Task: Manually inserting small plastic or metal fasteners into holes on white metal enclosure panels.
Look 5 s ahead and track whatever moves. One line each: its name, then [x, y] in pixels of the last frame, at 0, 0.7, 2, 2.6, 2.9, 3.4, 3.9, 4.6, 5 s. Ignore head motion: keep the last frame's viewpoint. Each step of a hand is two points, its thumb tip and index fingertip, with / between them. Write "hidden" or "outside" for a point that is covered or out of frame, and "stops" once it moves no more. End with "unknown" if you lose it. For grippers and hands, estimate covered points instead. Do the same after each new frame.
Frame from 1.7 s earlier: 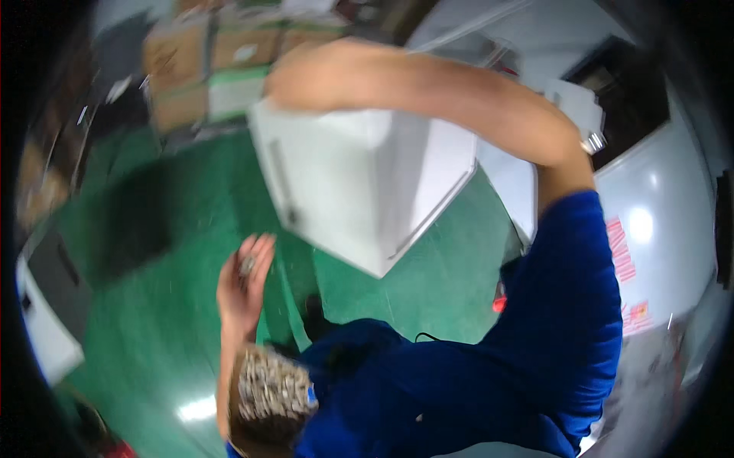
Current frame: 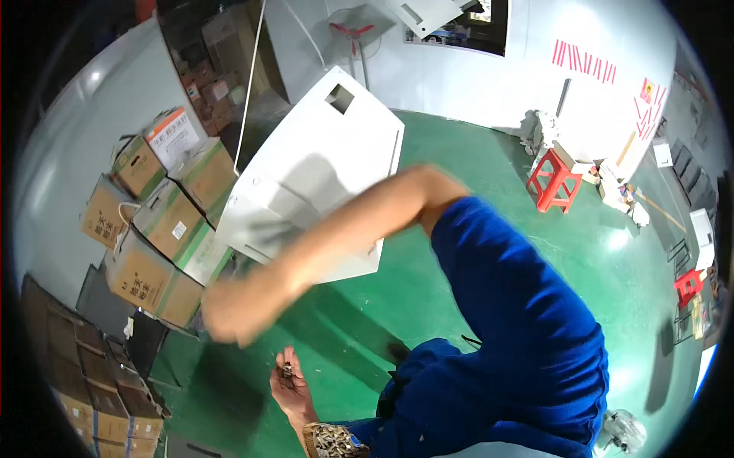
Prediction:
small cardboard box of fasteners: [333, 442] [310, 444] outside outside outside outside outside outside outside
handful of small fasteners: [287, 369] [279, 373] hidden [272, 443] [259, 453] outside outside outside [228, 451]
left hand: [270, 371]/[279, 356] [265, 373]/[273, 360] [263, 435]/[259, 423] [255, 447]/[252, 437] [249, 451]/[246, 439] outside outside [227, 457]/[228, 450] [220, 452]/[223, 445]
right hand: [236, 330]/[230, 315] outside [277, 437]/[274, 436] [262, 442]/[258, 441] [195, 423]/[194, 422] [191, 424]/[192, 421] outside/[229, 457] [186, 402]/[185, 399] [183, 382]/[180, 381]

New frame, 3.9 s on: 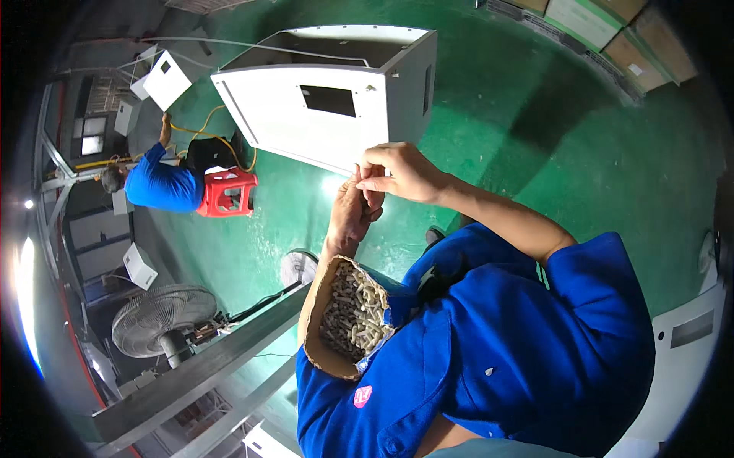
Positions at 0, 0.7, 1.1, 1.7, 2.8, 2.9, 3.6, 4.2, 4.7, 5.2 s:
small cardboard box of fasteners: [352, 317] [345, 312] [341, 311] [324, 308] [289, 222] [294, 210] [284, 219] [278, 238] [288, 283] [292, 287]
handful of small fasteners: [358, 204] [362, 189] [376, 177] [350, 181] hidden hidden hidden [324, 191] [321, 169] [325, 168]
white metal enclosure: [330, 97] [330, 97] [330, 97] [330, 97] [348, 117] [365, 109] [349, 136] stops
left hand: [350, 166]/[367, 192] [364, 169]/[375, 166] [368, 165]/[382, 165] [344, 164]/[357, 169] [333, 137]/[333, 152] [335, 136]/[335, 151] [344, 165]/[345, 174] [332, 174]/[345, 180] [309, 155]/[322, 144] [284, 150]/[297, 133]
right hand: [362, 188]/[366, 176] [424, 71]/[427, 68] [461, 75]/[461, 70] [453, 72]/[455, 77] [457, 29]/[432, 32] [454, 24]/[429, 33] [359, 122]/[380, 125] [334, 185]/[338, 173] [302, 176]/[296, 167] [290, 185]/[284, 179]

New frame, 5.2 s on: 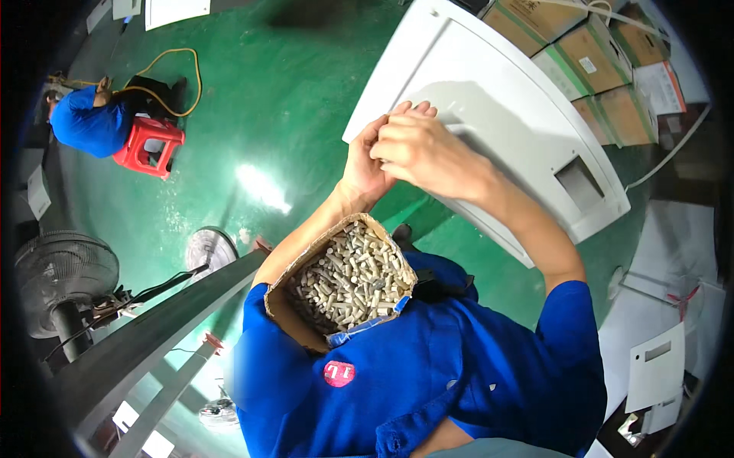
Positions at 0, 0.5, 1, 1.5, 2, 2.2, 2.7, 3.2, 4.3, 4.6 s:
small cardboard box of fasteners: [342, 283] [351, 283] [351, 289] [352, 295] [351, 296] [354, 295] [357, 291] [355, 287] [349, 292] [347, 274]
handful of small fasteners: [416, 156] [420, 156] [423, 157] [425, 159] [433, 160] [438, 156] [444, 150] [450, 157] [451, 175] [439, 168]
white metal enclosure: [487, 126] [487, 126] [487, 126] [487, 126] [563, 191] [563, 197] [572, 219] [572, 219] [603, 230] [608, 257]
left hand: [377, 119]/[406, 109] [396, 125]/[416, 118] [417, 134]/[441, 131] [423, 136]/[446, 132] [431, 138]/[455, 135] [434, 133]/[463, 129] [440, 129]/[472, 122] [448, 136]/[478, 131] [452, 153]/[474, 156] [446, 146]/[465, 144]
right hand: [389, 160]/[384, 152] [397, 145]/[392, 137] [554, 73]/[559, 68] [613, 88]/[607, 86] [630, 112]/[627, 109] [635, 118]/[631, 114] [457, 172]/[456, 158] [462, 178]/[466, 168] [655, 148]/[653, 146] [632, 172]/[630, 168]

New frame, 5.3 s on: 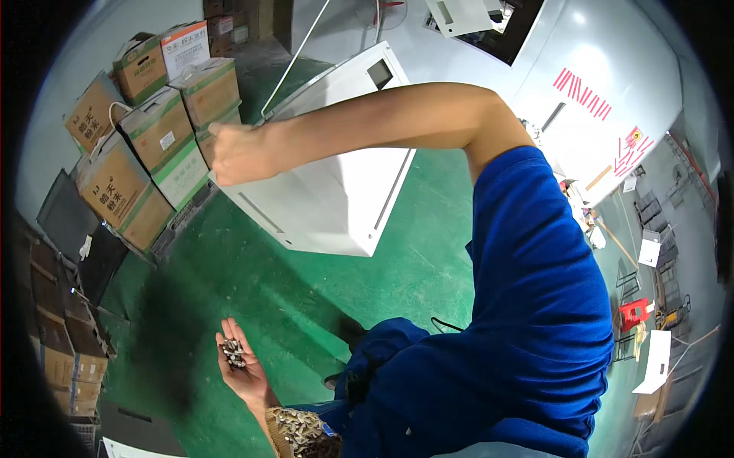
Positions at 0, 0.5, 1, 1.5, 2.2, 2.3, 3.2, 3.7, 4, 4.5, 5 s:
small cardboard box of fasteners: [303, 434] [315, 438] [320, 434] [321, 432] [327, 437] [326, 438] [289, 453] [271, 454] [268, 455] outside outside
handful of small fasteners: [234, 353] [238, 345] [236, 345] [231, 348] [224, 390] [222, 397] [202, 449] hidden hidden hidden [161, 440]
white metal enclosure: [321, 166] [297, 196] [289, 192] stops
left hand: [217, 347]/[215, 329] [222, 340]/[225, 325] [219, 341]/[222, 327] [215, 344]/[213, 323] [207, 389]/[204, 379] [205, 396]/[202, 387] [192, 449]/[185, 439] [176, 446]/[176, 435] [165, 440]/[163, 426] [147, 433]/[139, 422] [150, 439]/[141, 425]
right hand: [245, 165]/[241, 164] [260, 130]/[260, 127] [262, 111]/[249, 112] [228, 217]/[215, 209] [215, 383]/[212, 381] [211, 390]/[207, 388] [115, 386]/[114, 384] [112, 386]/[116, 385] [142, 420]/[139, 414] [146, 427]/[150, 425] [97, 345]/[97, 345]

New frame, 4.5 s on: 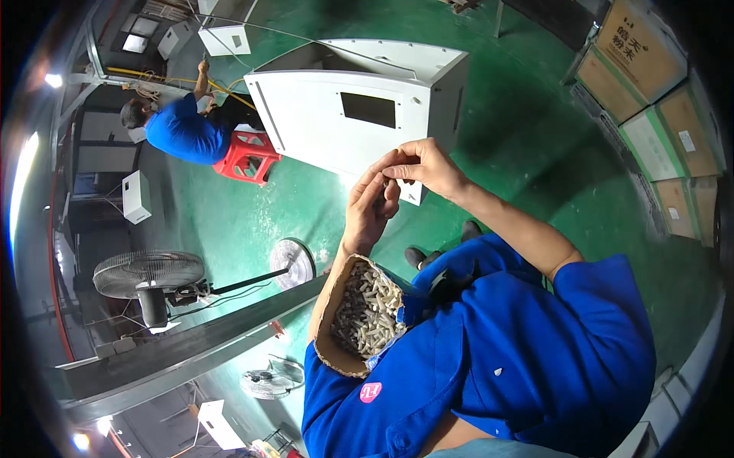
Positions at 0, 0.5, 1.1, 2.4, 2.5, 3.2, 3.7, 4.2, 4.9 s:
small cardboard box of fasteners: [361, 315] [357, 315] [354, 317] [362, 313] [362, 312] [377, 315] [371, 311] [362, 305] [369, 308]
handful of small fasteners: hidden [375, 188] [377, 187] hidden hidden [381, 189] [376, 184] [370, 177] [371, 166]
white metal enclosure: [358, 112] [358, 112] [358, 112] [358, 112] [358, 112] [358, 112] [440, 108] [398, 105] [436, 139]
left hand: [380, 174]/[392, 154] [373, 171]/[389, 158] [371, 165]/[385, 173] [364, 163]/[379, 183] [363, 163]/[378, 181] [374, 169]/[388, 169] [367, 168]/[381, 163] [360, 159]/[375, 154] [350, 151]/[374, 130]
right hand: [387, 171]/[390, 172] [480, 94]/[479, 92] [485, 104]/[484, 99] [375, 185]/[376, 174] [375, 183]/[375, 174] [381, 46]/[377, 45] [396, 37]/[390, 37] [377, 38]/[372, 40] [389, 82]/[377, 69]

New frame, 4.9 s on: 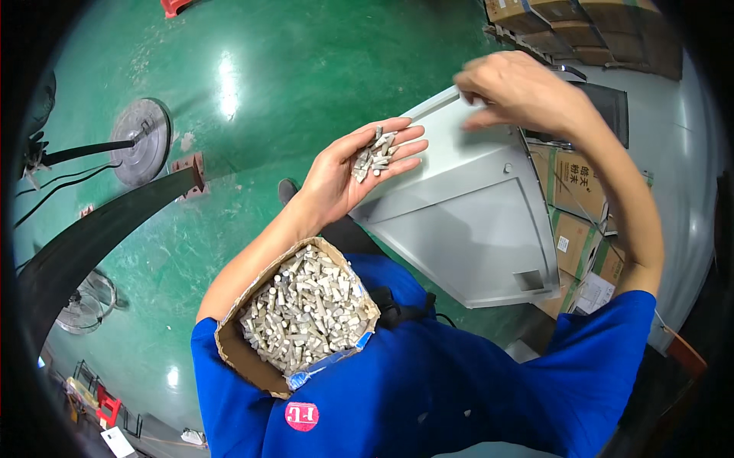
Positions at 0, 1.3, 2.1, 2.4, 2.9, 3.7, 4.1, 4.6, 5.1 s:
small cardboard box of fasteners: [298, 315] [296, 312] [299, 315] [296, 314] [294, 312] [294, 263] [295, 257] [338, 294] [352, 307]
handful of small fasteners: [374, 156] [386, 177] [401, 202] [402, 211] [407, 213] [399, 210] [410, 213] [432, 258] hidden
white metal enclosure: [461, 206] [461, 206] [473, 240] [482, 248] [491, 251] [462, 269] [481, 282] stops
left hand: [372, 124]/[407, 124] [393, 140]/[424, 150] [415, 172]/[438, 186] [418, 185]/[437, 199] [425, 189]/[442, 203] [425, 197]/[438, 194] [429, 203]/[437, 213] [449, 247]/[448, 260] [466, 272]/[458, 286]
right hand: [477, 120]/[483, 98] [458, 135]/[461, 124] [548, 212]/[547, 206] [550, 241]/[549, 238] [552, 268]/[552, 267] [508, 243]/[520, 239] [488, 198]/[498, 184] [438, 239]/[449, 226] [338, 349]/[337, 335]

